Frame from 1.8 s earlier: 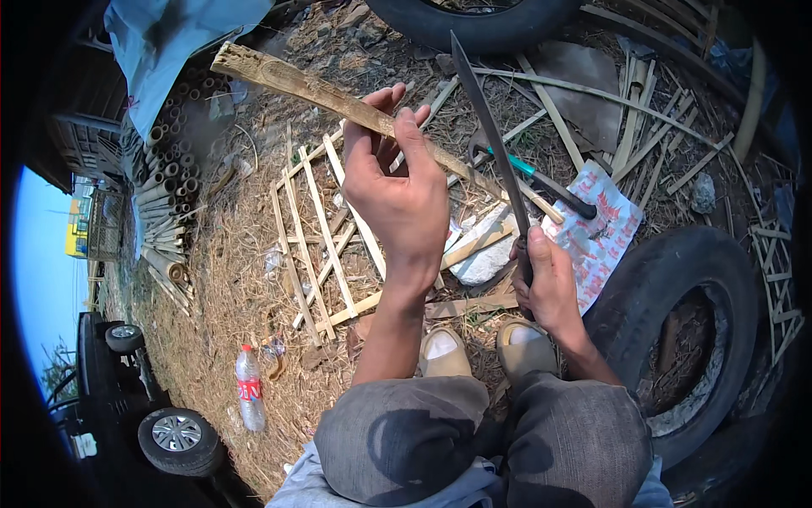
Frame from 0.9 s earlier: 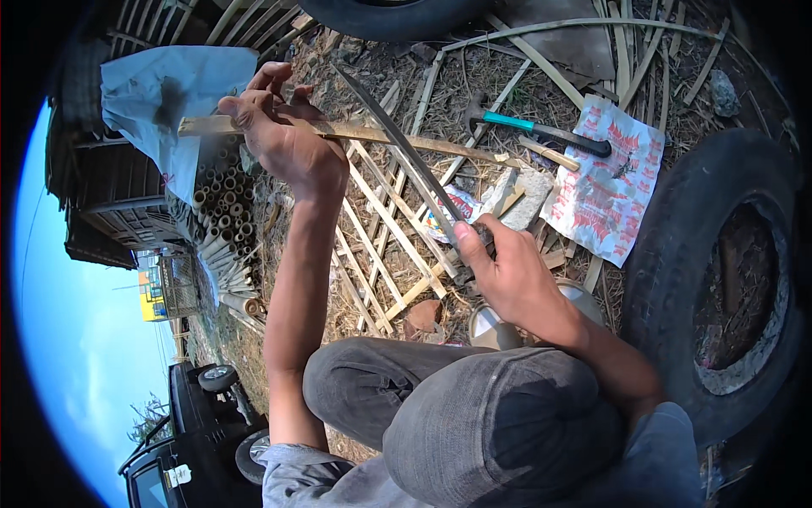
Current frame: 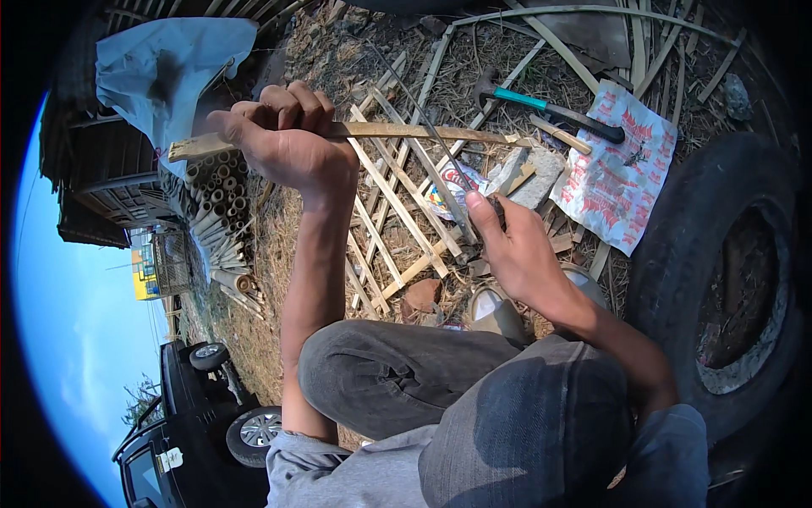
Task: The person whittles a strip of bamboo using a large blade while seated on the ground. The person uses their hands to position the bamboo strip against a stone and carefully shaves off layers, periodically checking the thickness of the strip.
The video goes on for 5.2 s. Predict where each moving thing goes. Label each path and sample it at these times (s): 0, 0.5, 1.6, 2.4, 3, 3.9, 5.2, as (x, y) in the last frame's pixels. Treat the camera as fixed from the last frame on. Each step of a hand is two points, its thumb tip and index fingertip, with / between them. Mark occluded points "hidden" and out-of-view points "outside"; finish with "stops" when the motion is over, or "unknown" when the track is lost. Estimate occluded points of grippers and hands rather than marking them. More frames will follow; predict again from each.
long flat bamboo strip: (362, 130) (371, 123) (366, 144) (386, 138) (347, 139) (356, 195) (362, 154)
large dark machete: (438, 140) (396, 114) (477, 144) (470, 132) (496, 128) (505, 150) (529, 176)
left hand: (206, 124)/(269, 119) (198, 122)/(270, 124) (204, 143)/(263, 151) (193, 148)/(264, 146) (228, 114)/(296, 124) (279, 244)/(339, 249) (228, 180)/(301, 194)
right hand: (471, 204)/(481, 224) (433, 175)/(449, 201) (499, 188)/(504, 213) (491, 177)/(505, 211) (528, 162)/(542, 198) (530, 178)/(565, 204) (534, 191)/(546, 212)

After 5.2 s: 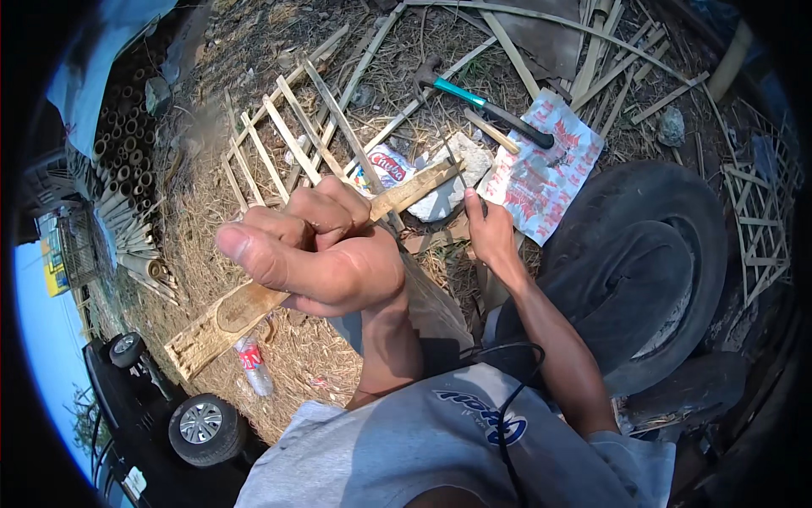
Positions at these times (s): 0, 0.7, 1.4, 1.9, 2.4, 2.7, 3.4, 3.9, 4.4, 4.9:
long flat bamboo strip: (377, 207) (343, 211) (346, 204) (379, 225) (372, 225) (354, 217) (340, 218) (341, 217) (332, 209) (325, 210)
large dark machete: (461, 175) (461, 166) (438, 159) (451, 162) (442, 168) (437, 159) (426, 160) (426, 161) (421, 162) (428, 163)
left hand: (216, 234)/(299, 240) (235, 276)/(288, 258) (210, 266)/(262, 245) (211, 279)/(290, 265) (206, 277)/(284, 268) (202, 265)/(270, 262) (184, 289)/(248, 272) (185, 271)/(246, 263) (180, 247)/(237, 254) (179, 236)/(238, 248)
right hand: (466, 192)/(471, 207) (475, 197)/(480, 208) (459, 195)/(466, 212) (469, 196)/(475, 216) (463, 200)/(469, 213) (466, 200)/(470, 218) (455, 201)/(464, 224) (461, 193)/(464, 220) (451, 202)/(459, 230) (460, 201)/(465, 222)

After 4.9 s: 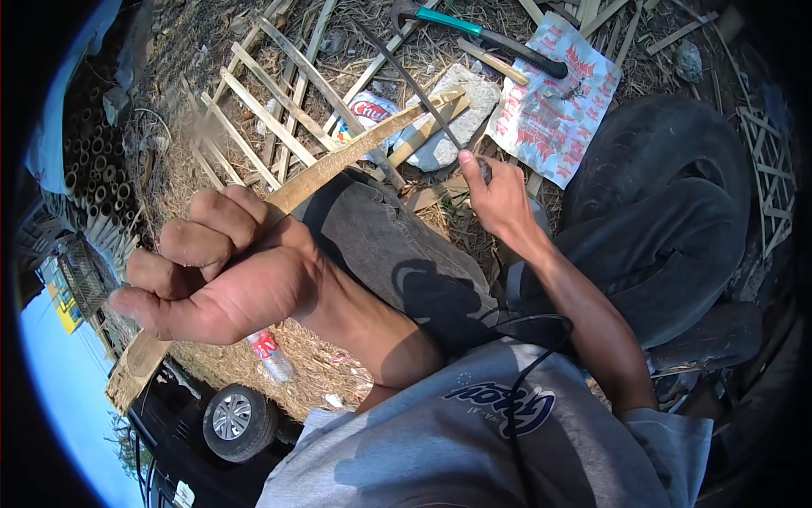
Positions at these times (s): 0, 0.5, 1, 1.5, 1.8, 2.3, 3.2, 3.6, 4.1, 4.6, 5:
long flat bamboo strip: (294, 192) (284, 166) (301, 180) (288, 183) (274, 166) (273, 130) (269, 129) (268, 135) (267, 144) (278, 158) (251, 177)
large dark machete: (426, 103) (455, 103) (461, 108) (454, 94) (448, 91) (453, 93) (480, 99) (469, 81) (444, 97) (471, 102) (476, 57)
left hand: (114, 291)/(192, 274) (202, 208)/(279, 83) (332, 88)/(378, 129) (312, 72)/(361, 122) (308, 69)/(351, 122) (309, 40)/(351, 99) (280, 59)/(324, 104) unknown
right hand: (472, 145)/(479, 167) (474, 145)/(478, 177) (481, 150)/(480, 166) (476, 147)/(478, 172) (477, 148)/(480, 173) (484, 147)/(491, 178) (492, 128)/(488, 165) (484, 135)/(479, 175) (473, 148)/(475, 179) (481, 136)/(483, 173) (505, 124)/(487, 158)

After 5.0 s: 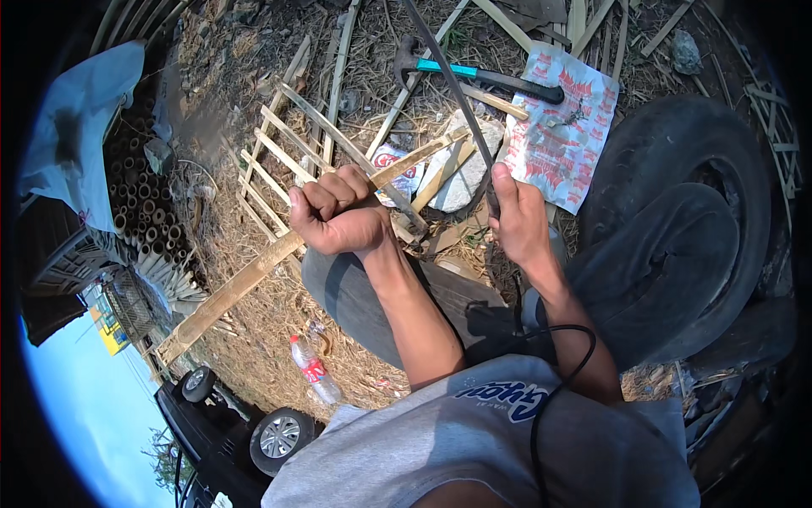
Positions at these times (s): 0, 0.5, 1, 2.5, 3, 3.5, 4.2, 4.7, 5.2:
long flat bamboo strip: (285, 245) (285, 244) (301, 260) (296, 196) (332, 220) (363, 261) (356, 266) (343, 255) (291, 187)
large dark machete: (466, 108) (419, 140) (403, 145) (485, 132) (450, 140) (440, 131) (451, 121) (466, 139) (465, 137)
left hand: (288, 188)/(326, 212) (280, 200)/(320, 218) (296, 213)/(338, 230) (353, 148)/(374, 146) (378, 147)/(406, 168) (393, 166)/(424, 183) (399, 161)/(427, 179) (382, 161)/(411, 178) (376, 129)/(405, 136)
right hand: (498, 169)/(491, 200) (454, 186)/(466, 212) (447, 207)/(464, 227) (506, 168)/(509, 206) (473, 176)/(484, 194) (471, 172)/(493, 195) (472, 158)/(498, 188) (482, 151)/(499, 179) (479, 162)/(498, 193)

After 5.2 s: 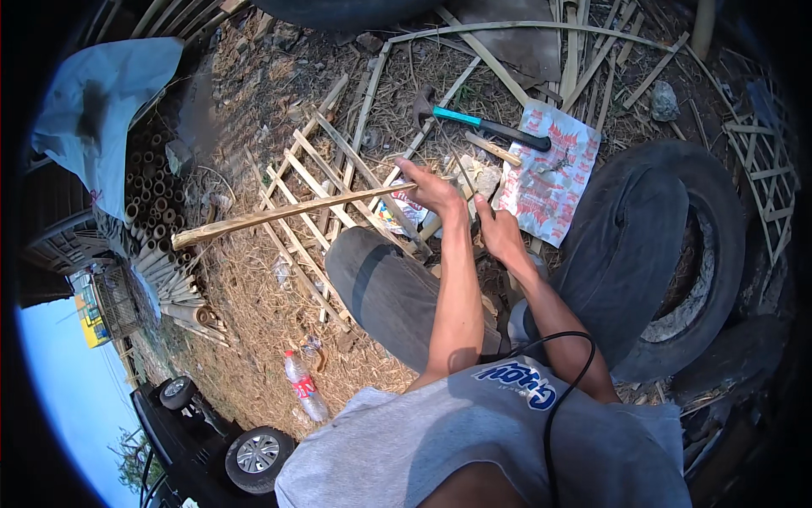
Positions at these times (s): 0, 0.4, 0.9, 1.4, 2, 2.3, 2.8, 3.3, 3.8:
long flat bamboo strip: (317, 203) (308, 192) (322, 151) (302, 152) (309, 206) (314, 198) (323, 196) (319, 200) (326, 214)
large dark machete: (467, 178) (454, 185) (463, 178) (464, 135) (461, 133) (452, 171) (460, 177) (461, 187) (437, 178)
left hand: (396, 164)/(417, 173) (387, 160)/(404, 165) (369, 155)/(392, 177) (373, 142)/(409, 163) (365, 168)/(403, 181) (374, 166)/(407, 183) (361, 167)/(399, 181) (363, 169)/(398, 180) (348, 187)/(379, 187)
right hand: (477, 199)/(491, 227) (472, 204)/(482, 231) (479, 198)/(489, 228) (505, 153)/(520, 189) (491, 167)/(500, 208) (475, 197)/(493, 230) (473, 203)/(484, 232) (468, 204)/(480, 234) (453, 206)/(469, 234)

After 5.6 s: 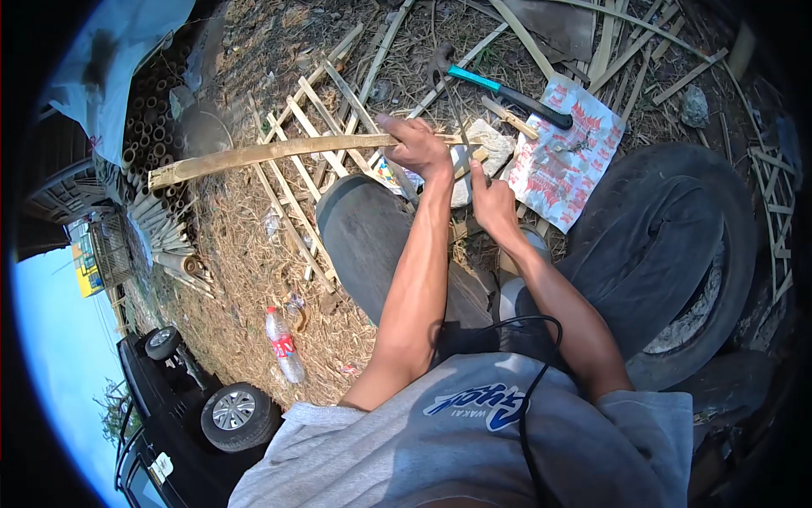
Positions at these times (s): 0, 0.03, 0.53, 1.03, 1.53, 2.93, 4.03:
long flat bamboo strip: (315, 145) (316, 143) (314, 151) (318, 146) (315, 145) (306, 108) (313, 144)
large dark machete: (462, 130) (476, 138) (444, 130) (460, 143) (453, 137) (483, 128) (449, 144)
left hand: (378, 117)/(417, 138) (379, 116)/(417, 137) (371, 118)/(407, 136) (369, 118)/(403, 132) (374, 117)/(415, 135) (364, 101)/(407, 117) (367, 122)/(405, 137)
right hand: (473, 163)/(484, 201) (476, 162)/(486, 200) (460, 168)/(473, 201) (467, 163)/(481, 199) (463, 159)/(478, 196) (502, 172)/(499, 212) (470, 172)/(479, 209)

